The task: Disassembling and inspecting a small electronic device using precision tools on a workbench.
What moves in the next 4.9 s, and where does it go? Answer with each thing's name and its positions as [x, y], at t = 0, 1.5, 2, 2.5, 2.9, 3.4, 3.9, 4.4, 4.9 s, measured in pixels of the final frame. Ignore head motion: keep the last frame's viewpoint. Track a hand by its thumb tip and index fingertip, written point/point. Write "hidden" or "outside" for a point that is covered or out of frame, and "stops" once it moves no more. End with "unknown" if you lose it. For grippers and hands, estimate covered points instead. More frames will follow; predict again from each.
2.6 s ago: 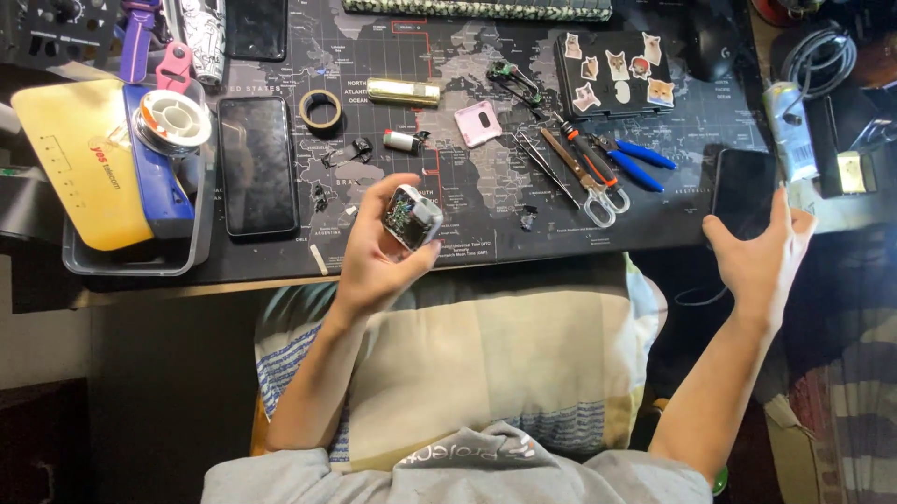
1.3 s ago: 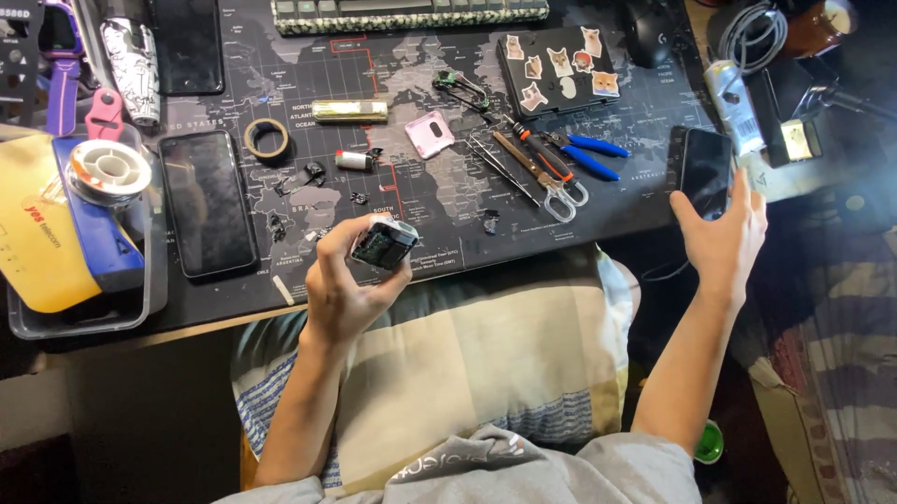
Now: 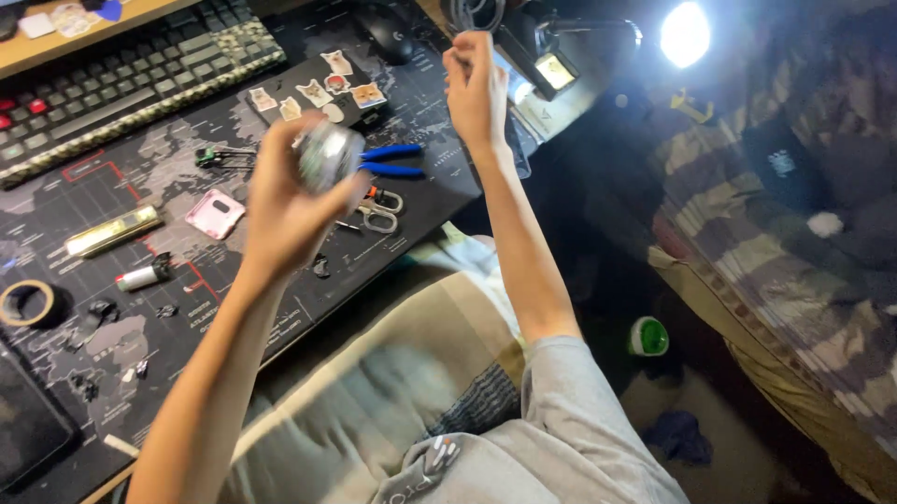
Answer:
small white square device with exposed circuit board: [328, 157] outside outside outside outside outside outside outside outside
coiled grey charging cable: [476, 13] outside outside outside outside outside outside outside hidden
left hand: [361, 179]/[327, 128] outside outside outside outside outside outside outside outside
right hand: [449, 53]/[455, 49] [450, 27]/[437, 36] [455, 24]/[439, 31] [463, 22]/[455, 50] [463, 22]/[452, 49] [450, 35]/[445, 30] [463, 30]/[453, 25] [470, 29]/[460, 24] [472, 28]/[462, 19]

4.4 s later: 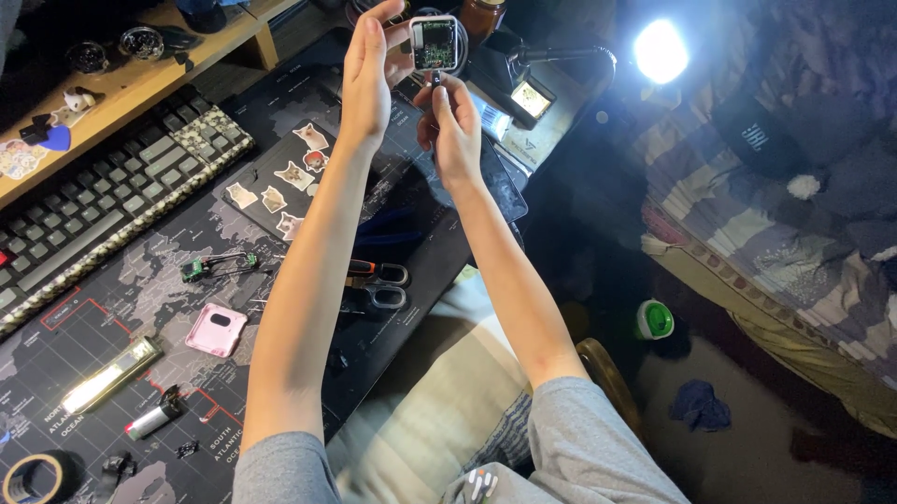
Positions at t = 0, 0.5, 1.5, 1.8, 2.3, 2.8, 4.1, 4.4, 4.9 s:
small white square device with exposed circuit board: [435, 45] [440, 43] [443, 43] [443, 43] [440, 41] [439, 58] [461, 51] [463, 51] [455, 52]
coiled grey charging cable: [460, 46] hidden hidden hidden [461, 46] [457, 34] [432, 28] stops
left hand: [372, 29]/[400, 8] [370, 29]/[400, 14] [373, 30]/[405, 21] [375, 30]/[409, 23] [436, 45]/[414, 8] [458, 73]/[427, 20] [469, 85]/[430, 50] [470, 89]/[434, 52] [477, 88]/[428, 65]

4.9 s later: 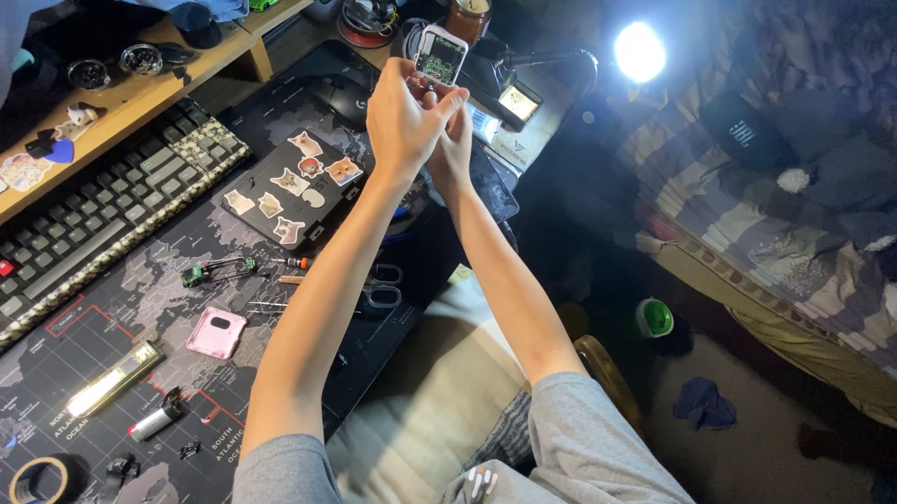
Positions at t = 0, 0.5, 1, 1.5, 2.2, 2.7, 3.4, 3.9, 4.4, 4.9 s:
small white square device with exposed circuit board: [440, 57] [428, 61] [414, 65] [416, 65] [416, 66] [415, 66] [411, 61] [422, 73] [417, 77] [415, 79]
coiled grey charging cable: [412, 35] [442, 38] [439, 47] stops
left hand: [463, 90]/[415, 70] [409, 83]/[413, 21] [395, 73]/[397, 32] [403, 75]/[399, 32] [401, 76]/[399, 34] [401, 76]/[398, 32] [398, 73]/[391, 29] [396, 75]/[433, 44] [393, 84]/[427, 49] [391, 86]/[423, 49]
right hand: [426, 93]/[425, 87] [424, 95]/[415, 99] [423, 100]/[421, 100] [421, 103]/[421, 99] [421, 104]/[421, 100] [421, 103]/[421, 101] [413, 104]/[415, 89] [423, 103]/[420, 108] stops

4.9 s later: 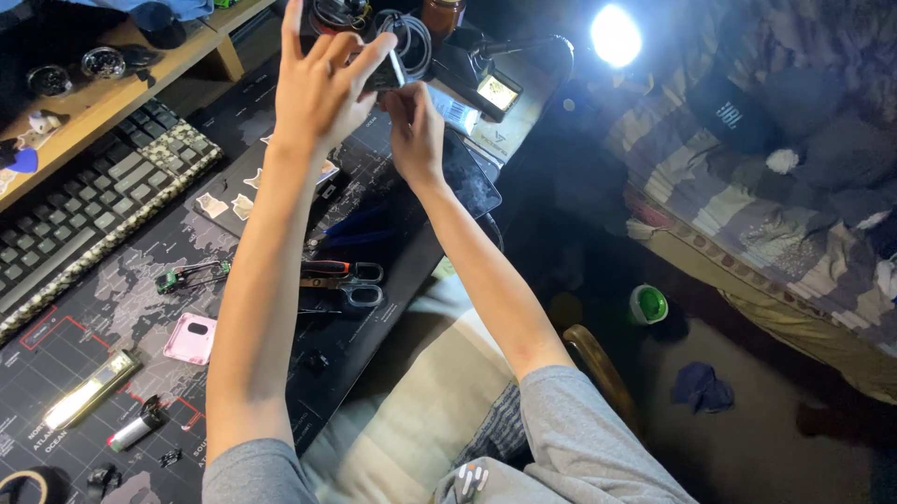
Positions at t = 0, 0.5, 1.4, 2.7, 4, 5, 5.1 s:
small white square device with exposed circuit board: [387, 69] [345, 40] [365, 59] [382, 59] stops
left hand: [363, 77]/[391, 37] [359, 69]/outside [371, 84]/[356, 22] [367, 71]/[381, 18] [367, 69]/[382, 21] stops

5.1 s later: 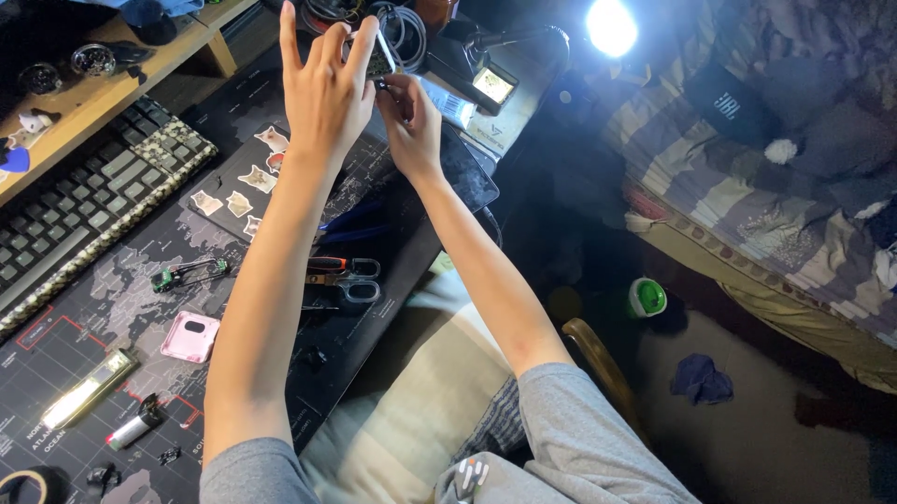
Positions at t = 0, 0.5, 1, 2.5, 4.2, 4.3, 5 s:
small white square device with exposed circuit board: [376, 55] [378, 52] [379, 52] [366, 60] hidden outside [190, 409]
pink plastic device cover: [191, 336] [191, 336] [191, 336] [191, 336] [191, 336] [191, 336] [215, 320]
left hand: [364, 65]/[372, 18] [359, 65]/[372, 15] [359, 65]/[374, 16] [401, 63]/[371, 48] unknown
right hand: [380, 94]/[380, 83] [381, 94]/[380, 85] [379, 94]/[378, 85] [376, 93]/[383, 69] [247, 249]/[222, 239] [216, 318]/[178, 295] [220, 358]/[221, 294]

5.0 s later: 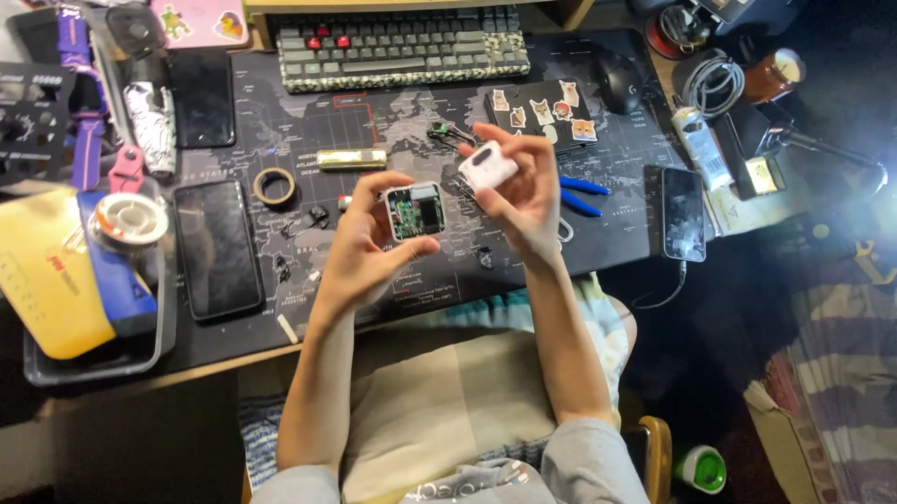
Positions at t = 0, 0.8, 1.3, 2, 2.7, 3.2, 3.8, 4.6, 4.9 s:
small white square device with exposed circuit board: [415, 211] [431, 204] [447, 207] [450, 213] [444, 212] [451, 213] [455, 210] [468, 226] [465, 227]
pink plastic device cover: [486, 167] [513, 167] [478, 218] [467, 215] [460, 221] [459, 220] [459, 217] [468, 235] [464, 236]
left hand: [435, 245]/[406, 179] [418, 232]/[411, 180] [411, 210]/[420, 201] [427, 235]/[423, 225] [441, 234]/[440, 194] [439, 235]/[437, 197] [434, 224]/[437, 200] [452, 236]/[464, 217] [450, 232]/[463, 218]
right hand: [472, 192]/[501, 154] [504, 190]/[508, 149] [442, 239]/[482, 194] [438, 237]/[468, 194] [434, 233]/[450, 201] [433, 245]/[443, 208] [443, 246]/[451, 214] [466, 234]/[477, 215] [465, 236]/[476, 220]

